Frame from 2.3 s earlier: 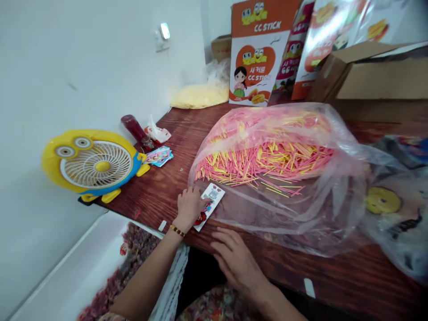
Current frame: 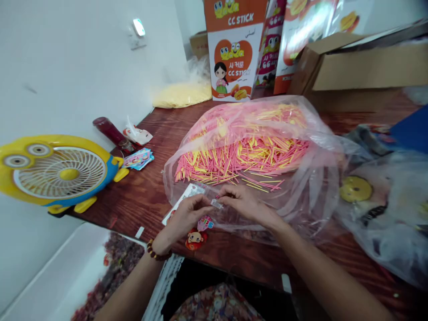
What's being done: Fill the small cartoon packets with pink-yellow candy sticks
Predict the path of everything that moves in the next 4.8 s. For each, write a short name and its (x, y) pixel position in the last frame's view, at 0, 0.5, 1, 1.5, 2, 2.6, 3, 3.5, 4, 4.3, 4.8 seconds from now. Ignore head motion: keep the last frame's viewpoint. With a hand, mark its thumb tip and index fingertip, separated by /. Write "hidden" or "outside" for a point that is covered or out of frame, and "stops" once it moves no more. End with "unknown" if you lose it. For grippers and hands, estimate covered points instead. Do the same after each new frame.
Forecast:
clear cartoon candy packet: (203, 226) (227, 239) (240, 250) (240, 247) (239, 248) (236, 253) stops
bunch of pink-yellow candy sticks: hidden hidden hidden hidden (267, 148) (256, 163) (256, 174) (254, 181) (254, 179) (253, 178) (251, 183)
left hand: (213, 207)/(210, 211) (238, 214)/(236, 225) (236, 234)/(239, 241) (235, 232)/(238, 238) stops
right hand: (220, 199)/(219, 202) (249, 197)/(255, 207) (282, 139)/(281, 139) (284, 138)/(283, 138) (268, 154)/(268, 157) (250, 167)/(256, 170) (251, 176)/(250, 177) (250, 180)/(247, 181) (244, 184)/(238, 186) (247, 177)/(244, 177) (244, 183)/(240, 184)

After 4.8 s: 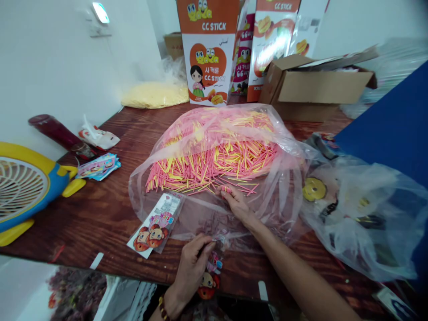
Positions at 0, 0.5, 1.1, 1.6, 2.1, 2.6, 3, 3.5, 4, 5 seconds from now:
clear cartoon candy packet: (212, 270) (209, 245) (207, 229) (208, 206) (207, 216) (204, 217) (203, 219) stops
bunch of pink-yellow candy sticks: (227, 190) (231, 190) (213, 211) (210, 200) (209, 201) (205, 202) (204, 205) (202, 207) (205, 210) (206, 212)
left hand: (212, 244)/(216, 248) (211, 221)/(213, 226) (211, 210)/(213, 212) (202, 203)/(210, 198) (206, 202)/(210, 197) (209, 209)/(210, 207) (210, 214)/(209, 209) (209, 216)/(207, 211) (208, 219)/(207, 214) (208, 222)/(209, 218)
right hand: (221, 191)/(217, 192) (230, 186)/(225, 184) (217, 199)/(210, 182) (220, 201)/(219, 205) (216, 191)/(221, 193) (208, 202)/(214, 202) (208, 200)/(211, 201) (203, 202)/(210, 206) (210, 192)/(214, 198) (218, 199)/(215, 203)

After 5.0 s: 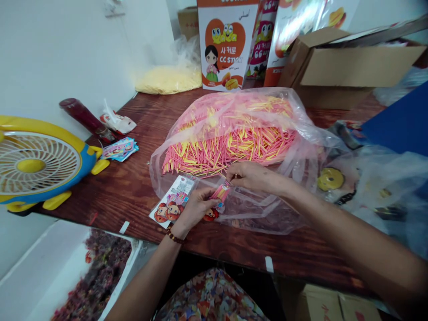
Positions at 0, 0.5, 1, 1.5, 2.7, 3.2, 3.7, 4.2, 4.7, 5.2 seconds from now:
clear cartoon candy packet: (216, 202) (217, 201) (215, 198) (221, 194) stops
clear cartoon candy packet: (178, 200) (178, 200) (178, 200) (178, 200) (182, 198) (180, 197) (179, 197) (179, 197) (175, 196) (187, 200)
bunch of pink-yellow candy sticks: hidden hidden hidden hidden hidden (251, 140) (245, 151) (246, 155) (249, 154) (246, 165)
left hand: (222, 201)/(223, 198) (222, 202)/(221, 196) (217, 196)/(216, 195) (213, 196)/(211, 182) (180, 187)/(176, 180) (179, 183)/(178, 185) (176, 183)/(177, 183) (174, 183)/(175, 180) (173, 179)/(171, 177) (186, 183)/(183, 181)
right hand: (232, 181)/(229, 185) (230, 173)/(230, 175) (235, 160)/(235, 161) (228, 183)/(229, 183) (252, 152)/(248, 153) (248, 140)/(248, 145) (242, 148)/(242, 151) (241, 154)/(241, 157) (244, 155)/(242, 158) (242, 165)/(239, 168)

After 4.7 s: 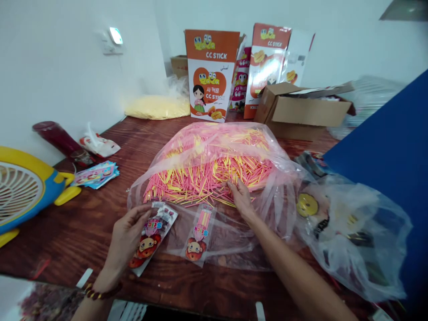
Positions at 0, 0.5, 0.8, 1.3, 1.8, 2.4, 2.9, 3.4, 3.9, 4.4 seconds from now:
clear cartoon candy packet: (154, 233) (167, 239) (170, 247) (178, 250) (173, 249) (180, 250) (183, 254) (189, 265) (194, 259) (198, 256)
bunch of pink-yellow candy sticks: (233, 181) (231, 192) (230, 193) (238, 190) (237, 196) (234, 203) (235, 204) (234, 201) (234, 205) (217, 212)
left hand: (153, 211)/(152, 208) (168, 216)/(165, 213) (173, 219)/(170, 215) (180, 225)/(177, 222) (177, 225)/(175, 224) (182, 227)/(180, 226) (187, 229)/(185, 226) (197, 231)/(194, 233) (204, 228)/(200, 231) (208, 229)/(203, 238)
right hand: (229, 183)/(227, 185) (227, 192)/(225, 195) (226, 194)/(224, 197) (231, 191)/(230, 193) (222, 194)/(217, 193) (228, 204)/(227, 203) (230, 202)/(227, 205) (227, 194)/(232, 199) (230, 197)/(229, 200) (214, 216)/(217, 222)

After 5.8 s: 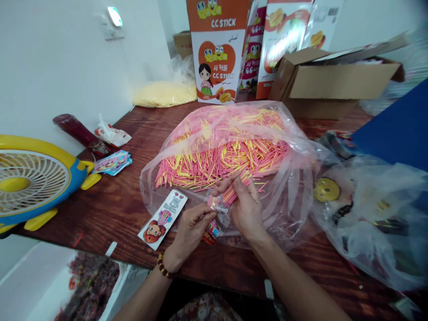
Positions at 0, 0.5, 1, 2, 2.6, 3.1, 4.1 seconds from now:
clear cartoon candy packet: (213, 226) (214, 225) (211, 218) (208, 212) (210, 210) stops
bunch of pink-yellow candy sticks: (235, 188) (238, 190) (219, 202) (213, 195) stops
left hand: (215, 213)/(219, 217) (216, 211)/(219, 214) (215, 200)/(217, 202) (210, 191)/(212, 186) (217, 201)/(217, 199) (217, 207)/(217, 193) (219, 211)/(219, 202)
right hand: (237, 177)/(229, 183) (235, 183)/(228, 184) (220, 193)/(212, 177) (224, 182)/(228, 186) (214, 196)/(217, 198) (214, 194)/(222, 197) (216, 199)/(217, 198)

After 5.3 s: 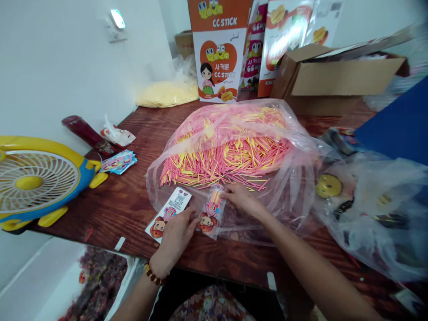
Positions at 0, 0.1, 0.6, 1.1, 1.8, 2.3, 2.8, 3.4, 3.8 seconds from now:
clear cartoon candy packet: (168, 214) (168, 214) (168, 214) (168, 214) (168, 214) (175, 207) (176, 207) (173, 209) (172, 213)
bunch of pink-yellow candy sticks: hidden hidden hidden hidden (242, 158) (247, 156) (244, 171) (245, 171) (245, 179)
left hand: (197, 218)/(196, 214) (195, 216)/(195, 214) (173, 201)/(170, 195) (174, 201)/(171, 195) (174, 201)/(172, 194) (174, 199)/(172, 195) (177, 198)/(172, 193) (172, 198)/(172, 200) (167, 196)/(166, 196)
right hand: (220, 195)/(226, 199) (223, 193)/(229, 196) (248, 162)/(245, 162) (246, 161)/(244, 162) (240, 166)/(237, 166) (244, 158)/(243, 159) (241, 172)/(241, 174) (241, 172)/(244, 176) (241, 182)/(240, 180)

